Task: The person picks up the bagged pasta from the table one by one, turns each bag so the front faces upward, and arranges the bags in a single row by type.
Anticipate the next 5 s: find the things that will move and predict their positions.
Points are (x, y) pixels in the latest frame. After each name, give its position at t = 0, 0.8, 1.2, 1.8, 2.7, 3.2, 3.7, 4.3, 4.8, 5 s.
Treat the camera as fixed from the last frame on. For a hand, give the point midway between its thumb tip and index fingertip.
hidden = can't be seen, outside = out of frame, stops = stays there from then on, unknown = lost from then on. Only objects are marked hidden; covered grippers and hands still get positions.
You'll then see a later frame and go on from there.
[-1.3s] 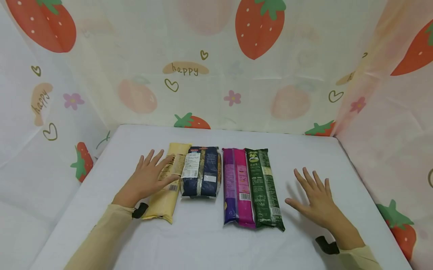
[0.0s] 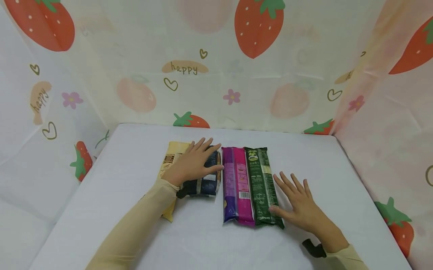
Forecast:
left hand: (219, 154) (237, 151) (245, 152) (253, 155) (250, 156) (250, 156) (251, 157) (251, 154) (248, 147) (245, 147)

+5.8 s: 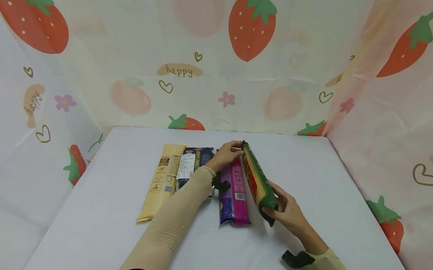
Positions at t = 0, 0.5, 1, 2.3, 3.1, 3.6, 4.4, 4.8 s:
green spaghetti bag: (258, 180) (259, 175) (257, 173) (249, 171) (261, 171) (270, 168) (283, 167) (285, 169)
left hand: (239, 146) (238, 141) (234, 141) (230, 140) (243, 144) (254, 145) (267, 149) (269, 152)
right hand: (257, 189) (259, 183) (261, 183) (259, 186) (266, 186) (275, 182) (287, 178) (288, 179)

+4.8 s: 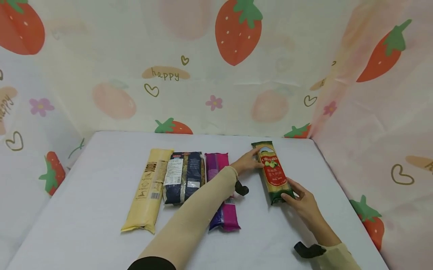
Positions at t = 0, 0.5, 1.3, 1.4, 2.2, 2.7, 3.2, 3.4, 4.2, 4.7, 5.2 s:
left hand: (257, 154) (258, 155) (249, 157) (246, 156) (221, 149) (215, 153) (214, 155) stops
right hand: (276, 181) (280, 180) (277, 183) (275, 182) (248, 183) (230, 193) (220, 203) (218, 206) (216, 205) (220, 205) (224, 205)

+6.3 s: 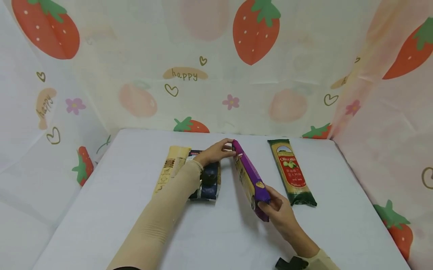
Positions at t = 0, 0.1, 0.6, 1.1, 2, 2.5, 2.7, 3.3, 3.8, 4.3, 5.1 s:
purple and pink spaghetti bag: (250, 178) (251, 177) (254, 169) (249, 169) (243, 171) (241, 177) (242, 177) (252, 175) (256, 174) stops
left hand: (232, 147) (232, 146) (233, 138) (228, 139) (224, 138) (226, 143) (228, 143) (239, 143) (244, 144) (246, 146) (248, 148)
right hand: (252, 189) (253, 187) (257, 180) (254, 180) (253, 182) (247, 191) (248, 191) (255, 188) (258, 185) (260, 182) (262, 182)

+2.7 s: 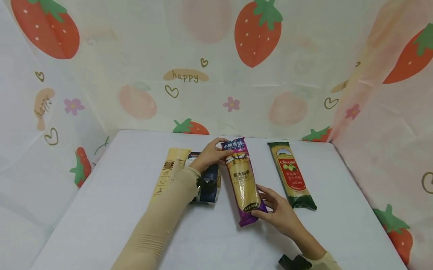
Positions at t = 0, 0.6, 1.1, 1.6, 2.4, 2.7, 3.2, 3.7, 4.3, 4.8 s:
purple and pink spaghetti bag: (242, 179) (252, 178) (256, 176) (257, 175) (259, 175) stops
left hand: (228, 145) (239, 145) (244, 146) (246, 148) (248, 150) (248, 151) (248, 151) (247, 157) (228, 150) (201, 148)
right hand: (248, 193) (255, 191) (258, 187) (260, 185) (262, 185) (263, 186) (264, 187) (260, 183) (243, 184) (224, 187)

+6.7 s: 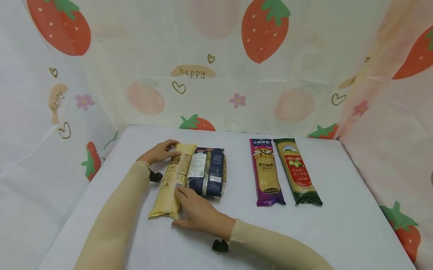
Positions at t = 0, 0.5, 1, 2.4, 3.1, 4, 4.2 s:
yellow spaghetti bag: (173, 180) (173, 179) (173, 181) (187, 170) (205, 164) (214, 162) (216, 162)
left hand: (181, 146) (180, 148) (180, 149) (184, 133) (197, 135) stops
right hand: (174, 201) (173, 199) (173, 197) (188, 186) (208, 182) (220, 177) (223, 177)

